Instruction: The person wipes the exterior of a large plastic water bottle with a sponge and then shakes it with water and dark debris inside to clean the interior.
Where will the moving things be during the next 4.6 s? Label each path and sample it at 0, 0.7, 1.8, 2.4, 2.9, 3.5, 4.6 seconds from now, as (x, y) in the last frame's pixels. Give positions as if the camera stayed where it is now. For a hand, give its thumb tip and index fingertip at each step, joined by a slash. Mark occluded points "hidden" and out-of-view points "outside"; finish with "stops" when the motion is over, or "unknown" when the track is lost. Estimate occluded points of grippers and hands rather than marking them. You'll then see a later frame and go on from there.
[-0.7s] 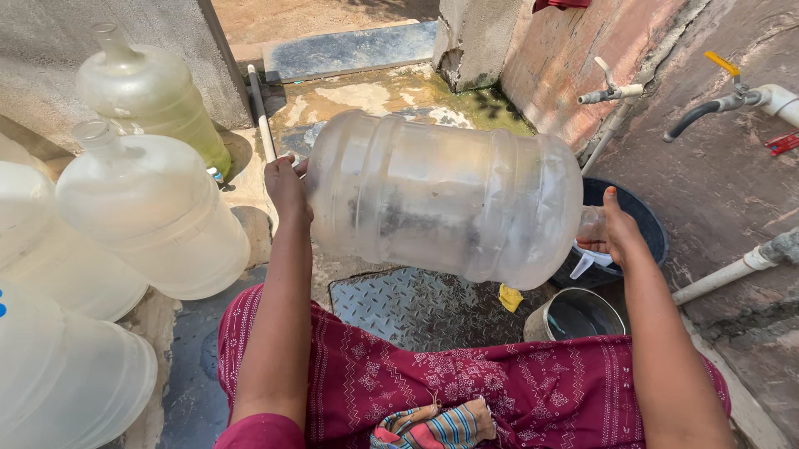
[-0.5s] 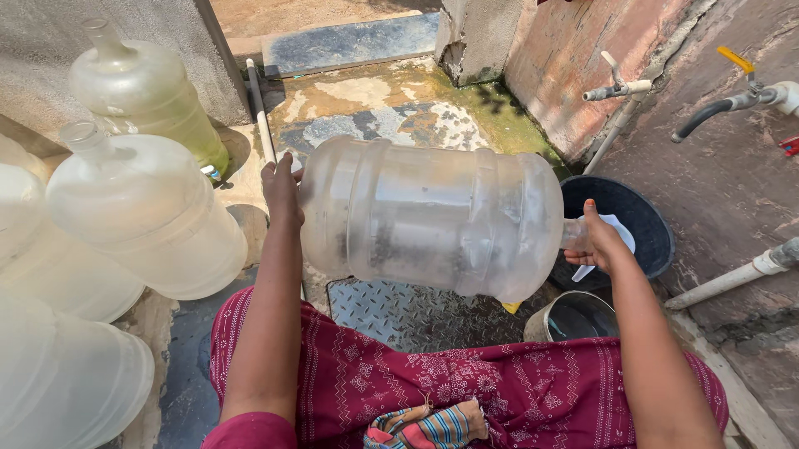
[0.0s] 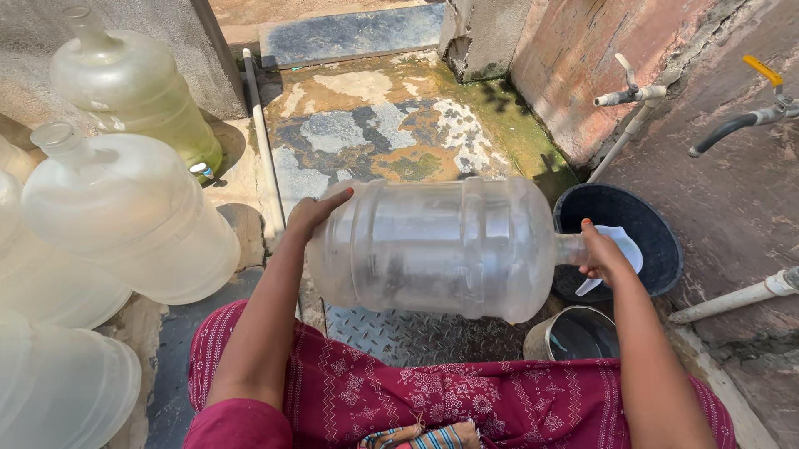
large clear plastic water bottle: (432, 248) (459, 181) (432, 227) (429, 238) (428, 244) (474, 147) (445, 213)
left hand: (351, 195)/(317, 212) (344, 152)/(327, 152) (342, 171)/(317, 187) (347, 181)/(319, 200) (348, 187)/(317, 206) (356, 168)/(327, 123) (346, 169)/(326, 170)
right hand: (585, 220)/(577, 243) (624, 195)/(598, 213) (576, 223)/(564, 248) (573, 230)/(559, 256) (567, 232)/(559, 257) (647, 194)/(620, 181) (607, 213)/(586, 235)

